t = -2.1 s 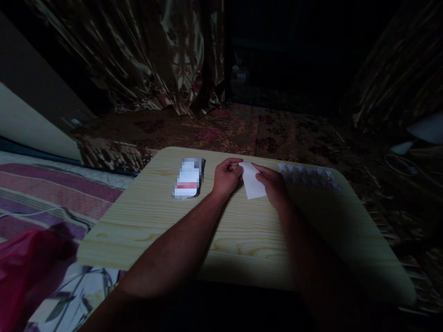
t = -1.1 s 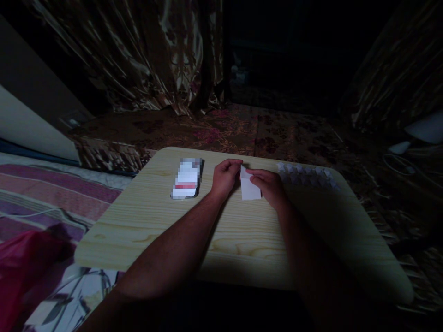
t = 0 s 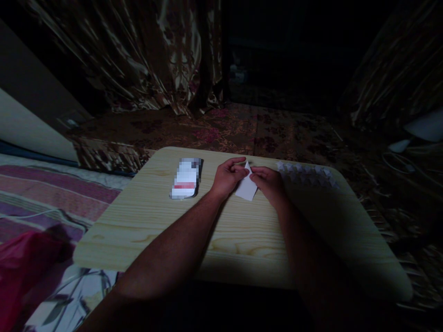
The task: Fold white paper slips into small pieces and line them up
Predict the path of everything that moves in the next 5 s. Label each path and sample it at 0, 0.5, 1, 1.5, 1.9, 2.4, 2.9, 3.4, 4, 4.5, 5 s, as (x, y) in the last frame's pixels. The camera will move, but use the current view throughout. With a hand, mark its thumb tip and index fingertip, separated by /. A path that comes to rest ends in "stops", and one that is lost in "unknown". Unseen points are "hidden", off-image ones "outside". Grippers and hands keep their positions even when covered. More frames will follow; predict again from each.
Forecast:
left hand: (249, 171)/(246, 160) (251, 172)/(250, 168) (253, 176)/(250, 173) (254, 178)/(250, 173) (253, 178)/(250, 173) (247, 176)/(250, 172) (251, 174)/(250, 174) stops
right hand: (250, 175)/(249, 169) (254, 173)/(252, 166) (255, 171)/(253, 171) (255, 171)/(255, 173) (256, 170)/(256, 172) (257, 170)/(257, 172) (256, 170)/(256, 173) (254, 172)/(256, 179) (258, 169)/(258, 176) (261, 168)/(259, 174) (257, 170)/(258, 176)

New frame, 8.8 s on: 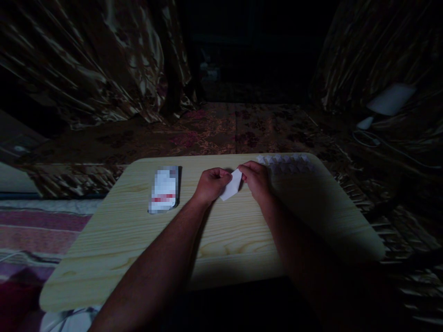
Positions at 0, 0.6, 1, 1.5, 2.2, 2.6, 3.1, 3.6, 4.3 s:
white paper slip: (233, 185) (231, 185) (230, 186) (228, 185) (227, 182) (225, 180) (223, 179) (221, 176) (224, 172)
left hand: (232, 176)/(229, 178) (231, 176)/(228, 178) (230, 176)/(228, 178) (228, 175)/(226, 177) (225, 172)/(223, 175) (223, 171)/(220, 174) (219, 170)/(218, 172) (218, 167)/(217, 171) (225, 172)/(222, 173)
right hand: (240, 165)/(240, 171) (240, 166)/(241, 170) (236, 167)/(237, 173) (234, 168)/(235, 177) (232, 173)/(232, 178) (229, 174)/(231, 180) (229, 175)/(231, 183) (229, 175)/(231, 185) (230, 174)/(232, 177)

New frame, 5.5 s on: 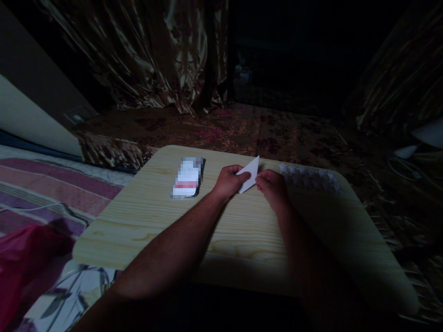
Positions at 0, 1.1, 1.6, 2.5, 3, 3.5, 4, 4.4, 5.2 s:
white paper slip: (249, 174) (252, 181) (253, 183) (254, 186) (254, 188) (253, 189) (252, 184) stops
left hand: (251, 174)/(247, 176) (254, 179)/(250, 180) (256, 177)/(252, 179) (257, 179)/(252, 182) (258, 181)/(252, 183) (257, 181)/(253, 184) (254, 177)/(253, 173) stops
right hand: (256, 178)/(256, 179) (260, 176)/(259, 176) (261, 175)/(260, 175) (265, 174)/(262, 174) (266, 173)/(264, 174) (268, 170)/(265, 172) (258, 177)/(260, 178) (259, 178)/(259, 179) (262, 177)/(258, 175)

